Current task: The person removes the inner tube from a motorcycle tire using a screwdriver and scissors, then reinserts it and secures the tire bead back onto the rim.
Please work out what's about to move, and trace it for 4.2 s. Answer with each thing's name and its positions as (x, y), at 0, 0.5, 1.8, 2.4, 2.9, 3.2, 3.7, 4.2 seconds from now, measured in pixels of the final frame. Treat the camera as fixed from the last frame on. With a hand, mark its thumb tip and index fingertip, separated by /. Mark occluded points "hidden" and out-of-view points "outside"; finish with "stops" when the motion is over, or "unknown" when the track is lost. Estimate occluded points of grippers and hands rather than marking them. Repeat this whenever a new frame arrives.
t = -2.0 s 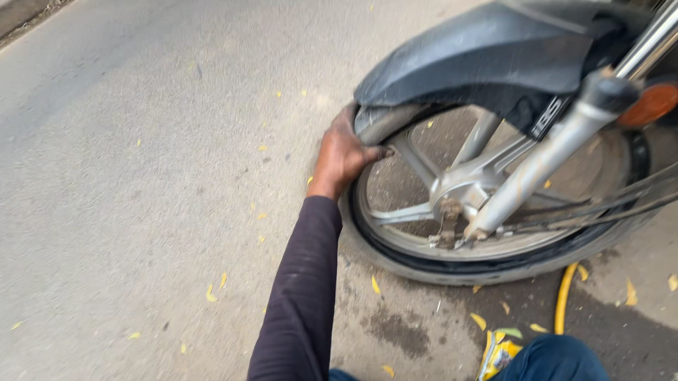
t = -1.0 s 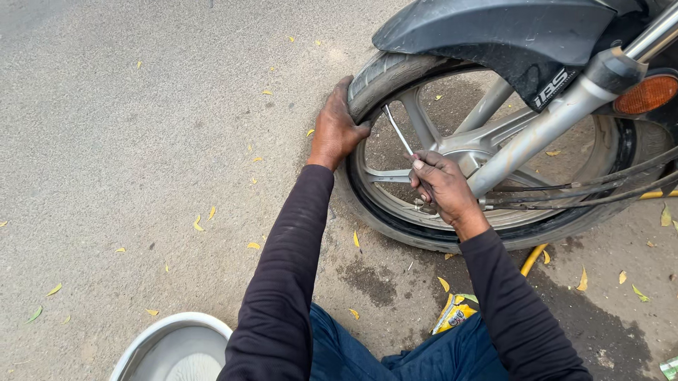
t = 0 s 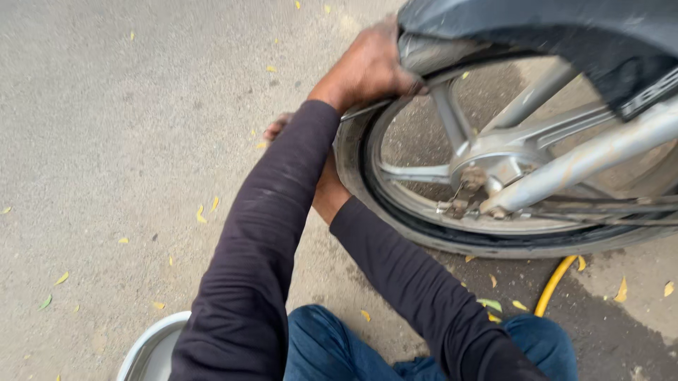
motorcycle front wheel with tire: (503, 159) (499, 162) (494, 167) (495, 164) (497, 172) (493, 160) (461, 170) (486, 195)
red-handled screwdriver: (344, 116) (392, 202) (401, 230) (380, 220) (347, 208) (348, 220) (353, 264) (353, 299)
left hand: (424, 92)/(411, 37) (433, 88)/(428, 78) (368, 132)/(340, 109) (379, 138)/(346, 110) (358, 141)/(339, 111) (342, 151)/(334, 136) (347, 219)/(338, 209) (398, 237)/(367, 145)
right hand: (300, 129)/(284, 131) (393, 212)/(386, 204) (395, 237)/(392, 235) (373, 221)/(368, 216) (338, 203)/(323, 202) (334, 218)/(327, 224) (338, 272)/(333, 282) (346, 292)/(329, 295)

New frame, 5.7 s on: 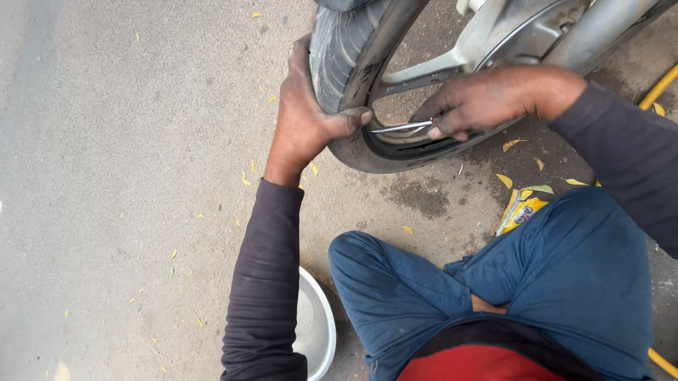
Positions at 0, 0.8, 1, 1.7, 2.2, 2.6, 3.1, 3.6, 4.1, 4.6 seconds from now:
motorcycle front wheel with tire: (456, 58) (477, 46) (490, 29) (502, 30) (467, 69) (468, 87) (472, 75) (469, 71) (461, 90) (476, 69)
red-handled screwdriver: (424, 125) (383, 175) (404, 168) (412, 156) (492, 117) (466, 167) (449, 146) (455, 124) (424, 114) (347, 196)
left hand: (369, 119)/(317, 32) (387, 138)/(326, 81) (396, 137)/(336, 99) (423, 98)/(348, 0) (402, 106)/(342, 13) (388, 117)/(329, 25) (387, 117)/(322, 13) (387, 116)/(324, 12) (382, 120)/(325, 16) (386, 118)/(318, 29)
right hand: (431, 142)/(422, 133) (363, 187)/(363, 194) (390, 183)/(392, 190) (393, 170)/(385, 165) (504, 152)/(493, 141) (467, 188)/(466, 175) (457, 163)/(439, 143) (464, 141)/(446, 115) (440, 123)/(427, 110) (327, 197)/(326, 218)

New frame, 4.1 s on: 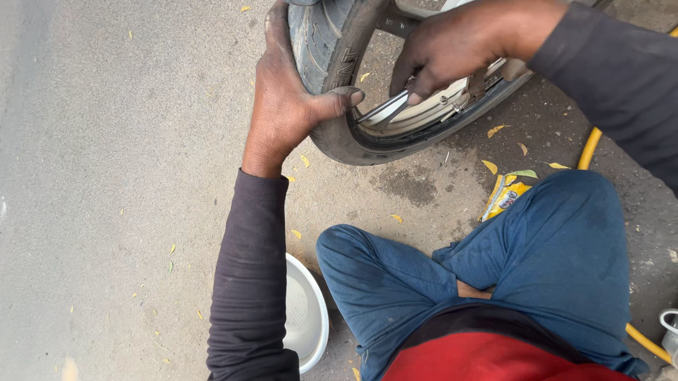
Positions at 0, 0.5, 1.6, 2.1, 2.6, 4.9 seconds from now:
motorcycle front wheel with tire: (429, 69) (443, 48) hidden hidden (431, 16) (400, 103)
red-handled screwdriver: (400, 97) (330, 182) hidden hidden (334, 168) (369, 141)
dark red-handled screwdriver: hidden hidden outside outside hidden (387, 282)
left hand: (354, 101)/outside (359, 100)/(288, 14) unknown
right hand: (415, 105)/(405, 94) (310, 183)/(310, 205) (527, 269)/(536, 252) outside outside (422, 269)/(408, 266)

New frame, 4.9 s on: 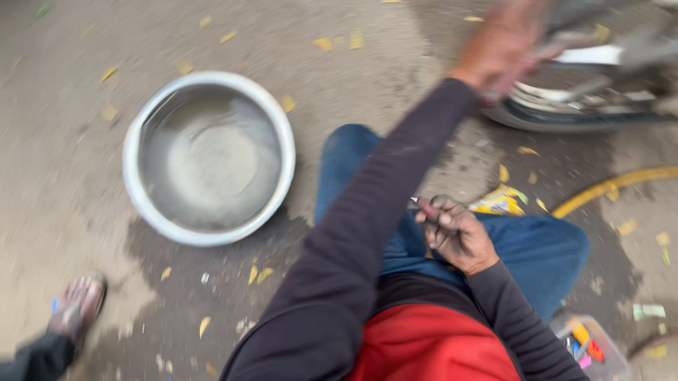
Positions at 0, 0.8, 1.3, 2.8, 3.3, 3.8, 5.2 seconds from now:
motorcycle front wheel with tire: (588, 69) (624, 62) (614, 68) (630, 47) (609, 41) (615, 42) (608, 56)
red-handled screwdriver: (509, 79) (457, 91) (448, 72) (464, 92) (464, 86) (461, 76) (430, 51)
dark red-handled screwdriver: (427, 208) (572, 93) (464, 137) hidden (512, 139) (521, 126) (517, 136)
left hand: (574, 30)/outside (537, 72)/outside (529, 58)/outside (545, 63)/outside (540, 51)/outside (533, 42)/outside (500, 33)/outside
right hand: (446, 219)/(432, 209) (554, 108)/(552, 100) (445, 144)/(450, 128) (532, 118)/(532, 120) (497, 148)/(502, 144) (506, 141)/(505, 133) (500, 145)/(501, 151)

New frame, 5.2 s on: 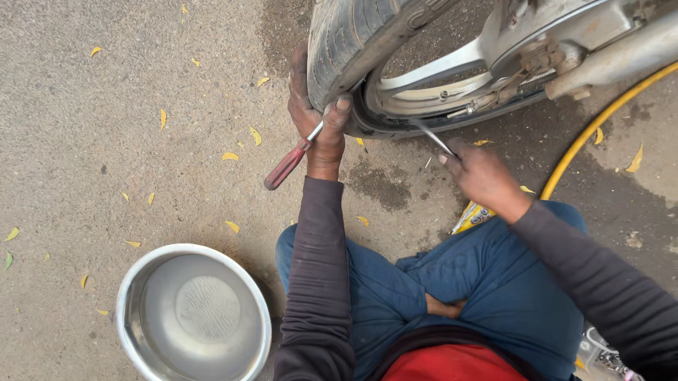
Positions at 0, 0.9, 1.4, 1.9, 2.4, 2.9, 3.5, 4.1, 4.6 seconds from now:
motorcycle front wheel with tire: (477, 58) (475, 54) (479, 53) (552, 50) (555, 76) (544, 82) (529, 78) (507, 99) (507, 87)
red-handled screwdriver: (300, 150) (303, 149) (315, 168) (338, 164) (358, 131) (357, 131) (352, 124) (376, 145) (384, 138)
dark red-handled screwdriver: (447, 150) (403, 139) (368, 155) (351, 161) (330, 168) (412, 130) (380, 159) (381, 209) (435, 126)
left hand: (350, 105)/(303, 48) (351, 99)/(307, 43) (352, 119)/(309, 73) (430, 74)/outside (481, 34)/outside (466, 51)/outside (451, 71)/(373, 20) (448, 76)/(376, 38) (477, 58)/(404, 16)
right hand: (440, 159)/(446, 159) (398, 161)/(387, 153) (355, 155)/(350, 168) (334, 176)/(311, 183) (317, 169)/(314, 179) (423, 139)/(422, 130) (379, 171)/(375, 174) (377, 217)/(378, 210) (442, 137)/(433, 125)

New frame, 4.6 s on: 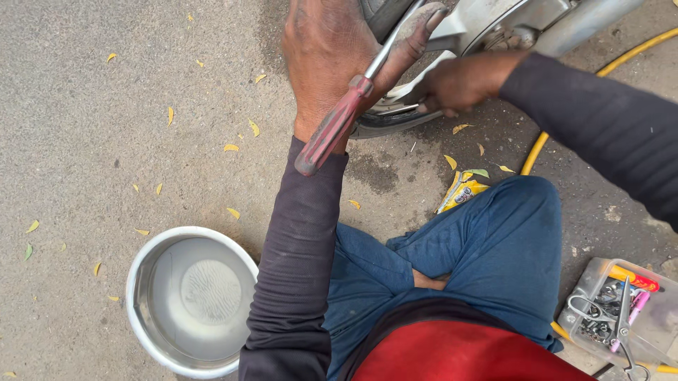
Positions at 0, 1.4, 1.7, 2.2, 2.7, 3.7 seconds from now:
motorcycle front wheel with tire: (450, 42) hidden (456, 47) (427, 49) (459, 43) outside
red-handled screwdriver: (353, 97) hidden (389, 81) (398, 126) (349, 88) (352, 50)
dark red-handled screwdriver: (415, 107) (438, 154) (434, 155) (429, 157) (414, 135) (413, 217)
right hand: (420, 113)/(413, 105) (440, 169)/(441, 160) (435, 104)/(440, 102) (421, 161)/(425, 151) (409, 136)/(403, 139) (401, 127)/(373, 118)

